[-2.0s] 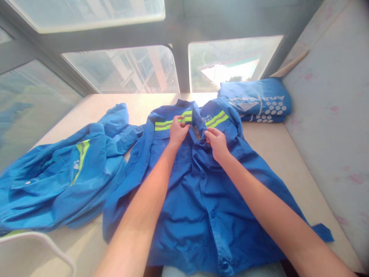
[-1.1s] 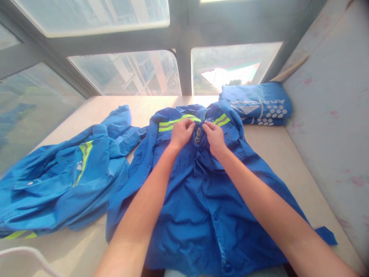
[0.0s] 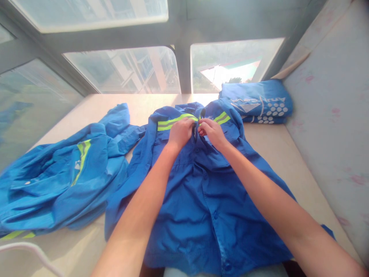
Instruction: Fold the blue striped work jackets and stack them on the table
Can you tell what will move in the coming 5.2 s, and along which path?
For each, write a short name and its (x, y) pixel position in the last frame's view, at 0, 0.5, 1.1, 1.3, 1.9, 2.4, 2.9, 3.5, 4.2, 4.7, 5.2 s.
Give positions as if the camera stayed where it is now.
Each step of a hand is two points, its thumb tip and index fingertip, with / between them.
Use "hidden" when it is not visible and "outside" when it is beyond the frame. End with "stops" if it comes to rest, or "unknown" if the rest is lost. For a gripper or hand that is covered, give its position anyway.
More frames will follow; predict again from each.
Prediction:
left hand: (194, 125)/(197, 127) (194, 125)/(198, 127) (196, 124)/(196, 126) (195, 126)/(196, 126) (197, 125)/(197, 126) (194, 124)/(193, 127) (193, 124)/(193, 124) (185, 123)/(184, 125) (163, 126)/(167, 123) (164, 113)/(171, 112) (174, 127)/(170, 125)
right hand: (201, 126)/(197, 125) (198, 124)/(196, 121) (197, 126)/(196, 123) (198, 123)/(195, 126) (198, 126)/(198, 126) (196, 126)/(195, 127) (195, 123)/(196, 127) (206, 120)/(206, 125) (203, 118)/(203, 117) (197, 105)/(195, 105) (199, 121)/(198, 120)

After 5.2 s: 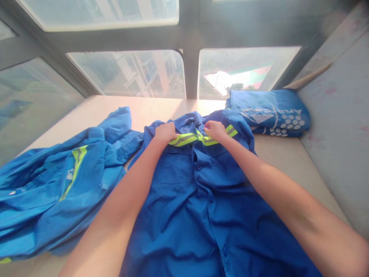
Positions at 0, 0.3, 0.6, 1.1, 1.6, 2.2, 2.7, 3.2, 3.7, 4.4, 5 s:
blue work jacket with yellow stripes: (203, 197) (203, 194) (203, 190) (205, 191) (203, 189) (204, 196) (204, 196) (202, 202) (200, 209) (195, 180) (196, 187)
lighter blue crumpled striped work jacket: (61, 186) (61, 186) (61, 186) (61, 186) (61, 186) (42, 191) (21, 185) (12, 194) stops
left hand: (178, 135)/(174, 132) (180, 129)/(179, 128) (170, 104)/(170, 104) (177, 126)/(178, 122) (175, 158)/(173, 148) (111, 191)/(113, 177) (117, 173)/(111, 166) unknown
right hand: (205, 130)/(204, 128) (199, 125)/(200, 124) (208, 107)/(207, 108) (211, 126)/(207, 123) (197, 147)/(194, 140) (229, 195)/(224, 180) (229, 194)/(222, 179) (229, 194)/(222, 179) (215, 188)/(217, 176) (309, 273)/(293, 250) outside/(326, 250)

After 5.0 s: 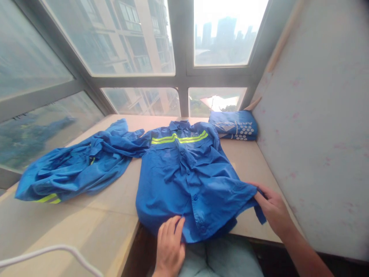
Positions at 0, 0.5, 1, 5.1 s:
blue work jacket with yellow stripes: (186, 175) (187, 172) (191, 175) (172, 173)
left hand: (177, 239)/(185, 221) (139, 229)/(144, 223) (154, 251)/(154, 242) (197, 207)/(200, 197)
right hand: (249, 189)/(243, 185) (270, 177)/(263, 169) (273, 179)/(265, 168) (246, 111)/(246, 108)

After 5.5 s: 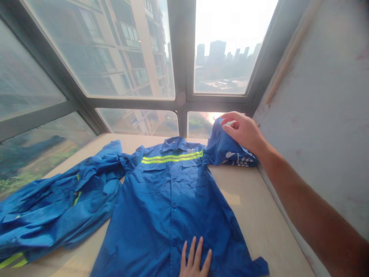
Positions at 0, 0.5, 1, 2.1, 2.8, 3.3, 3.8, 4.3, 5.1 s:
blue work jacket with yellow stripes: (174, 208) (172, 204) (168, 205) (173, 209) (167, 198) (169, 203) (171, 202) stops
left hand: (208, 267)/(212, 253) (173, 225)/(175, 221) (179, 227)/(171, 215) (168, 204)/(169, 206) (141, 212)/(139, 211) (184, 241)/(185, 237) (202, 249)/(197, 235) (206, 258)/(204, 241) (198, 184)/(196, 179)
right hand: (222, 130)/(220, 124) (217, 211)/(211, 206) (226, 227)/(215, 210) (226, 226)/(220, 219) (207, 160)/(206, 160) (226, 171)/(219, 172) (227, 212)/(226, 203) (232, 247)/(231, 222) (221, 197)/(216, 189)

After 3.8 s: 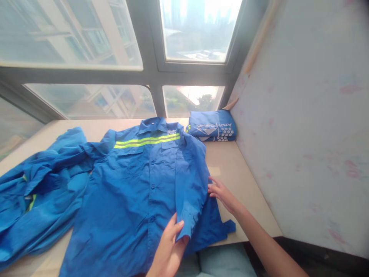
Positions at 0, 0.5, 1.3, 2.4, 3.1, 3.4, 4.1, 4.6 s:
blue work jacket with yellow stripes: (151, 187) (152, 188) (153, 186) (154, 175) (153, 181) (154, 179) (157, 176) (151, 189)
left hand: (185, 222)/(181, 211) (189, 228)/(187, 214) (179, 165)/(177, 160) (179, 128)/(178, 125) (180, 124)/(177, 122) unknown
right hand: (208, 185)/(207, 177) (212, 213)/(212, 192) (202, 173)/(197, 167) (190, 185)/(181, 176) (188, 187)/(182, 180) (189, 188)/(183, 183) unknown

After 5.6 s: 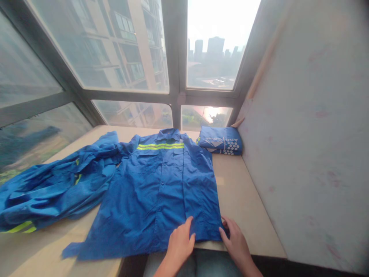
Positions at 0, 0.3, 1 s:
left hand: (191, 236)/(192, 219) (190, 237)/(194, 227) (220, 249)/(216, 225)
right hand: (222, 228)/(220, 218) (223, 227)/(219, 220) (223, 235)/(221, 229)

